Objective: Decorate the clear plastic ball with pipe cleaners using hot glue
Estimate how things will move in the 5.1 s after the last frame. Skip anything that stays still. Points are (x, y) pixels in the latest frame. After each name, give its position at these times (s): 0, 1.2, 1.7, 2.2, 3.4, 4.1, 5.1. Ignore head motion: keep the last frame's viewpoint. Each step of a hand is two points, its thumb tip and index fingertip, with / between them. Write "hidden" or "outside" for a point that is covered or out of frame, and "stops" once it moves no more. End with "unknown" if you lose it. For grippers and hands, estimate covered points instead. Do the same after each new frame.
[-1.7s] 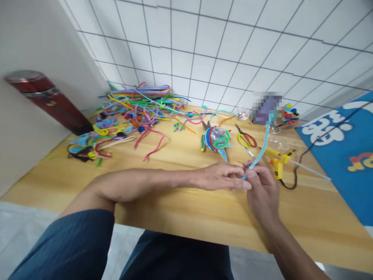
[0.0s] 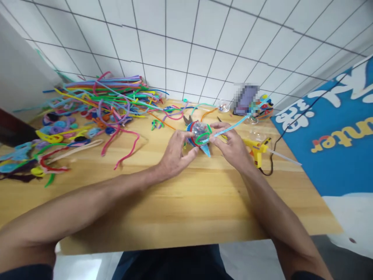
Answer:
light blue pipe cleaner: (236, 124) (237, 132) (239, 134) (239, 135) (234, 149) (234, 147) (232, 145)
left hand: (196, 149)/(195, 139) (200, 144)/(200, 126) (199, 145)/(200, 127) (199, 145)/(200, 127) (198, 144)/(199, 128) (200, 143)/(199, 128) (197, 144)/(195, 128)

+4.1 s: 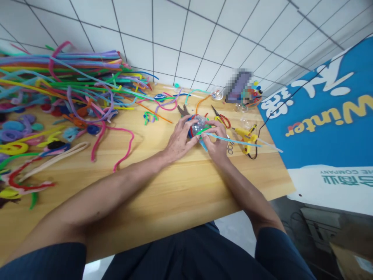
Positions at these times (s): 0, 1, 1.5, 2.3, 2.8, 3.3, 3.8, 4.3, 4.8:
light blue pipe cleaner: (233, 141) (230, 137) (230, 134) (230, 132) (231, 131) stops

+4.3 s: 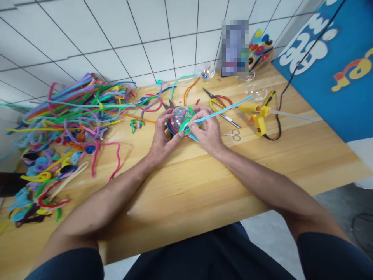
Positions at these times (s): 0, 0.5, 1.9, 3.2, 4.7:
light blue pipe cleaner: (223, 110) (224, 110) (225, 110) (225, 110) (208, 144)
left hand: (184, 136)/(174, 116) (182, 136)/(174, 115) (182, 139)/(174, 115) (188, 143)/(175, 114) (193, 142)/(178, 113)
right hand: (190, 123)/(192, 123) (190, 123)/(192, 122) (188, 122)/(190, 122) (189, 121)/(191, 120) (255, 126)/(268, 121)

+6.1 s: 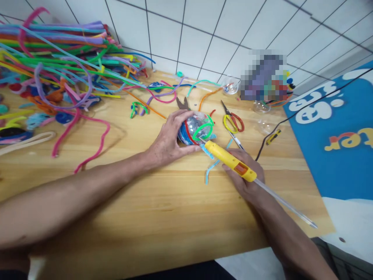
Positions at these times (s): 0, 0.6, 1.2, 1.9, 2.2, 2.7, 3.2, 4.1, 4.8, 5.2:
left hand: (201, 151)/(197, 114) (195, 144)/(198, 115) stops

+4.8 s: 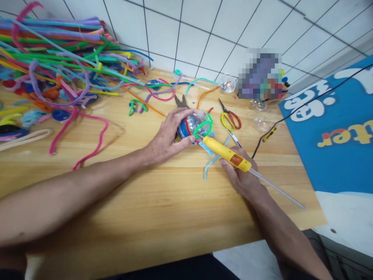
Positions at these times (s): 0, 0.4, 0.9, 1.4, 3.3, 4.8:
yellow hot glue gun: (227, 154) (229, 154) (227, 153) (227, 154) hidden (268, 150)

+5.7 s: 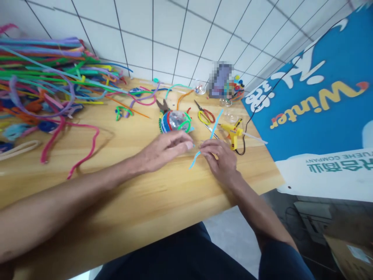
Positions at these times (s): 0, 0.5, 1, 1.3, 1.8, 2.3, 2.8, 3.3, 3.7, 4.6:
light blue pipe cleaner: (209, 141) (210, 126) (196, 148) (200, 161) (197, 149) (200, 145) (208, 158) (210, 170) (197, 146) (198, 151)
left hand: (191, 143)/(189, 147) (194, 154)/(185, 161) (194, 152)/(190, 153) (193, 148)/(187, 151) (202, 163)/(192, 166) (203, 165)/(190, 167) (196, 147)/(191, 150) (195, 144)/(190, 146) (191, 140)/(187, 146) (190, 149)/(188, 154)
right hand: (203, 151)/(199, 152) (204, 147)/(201, 138) (199, 147)/(198, 149) (194, 153)/(195, 157) (202, 135)/(204, 143) (204, 136)/(199, 142) (202, 144)/(195, 154) (191, 156)/(191, 167) (198, 147)/(197, 154) (198, 152)/(197, 159)

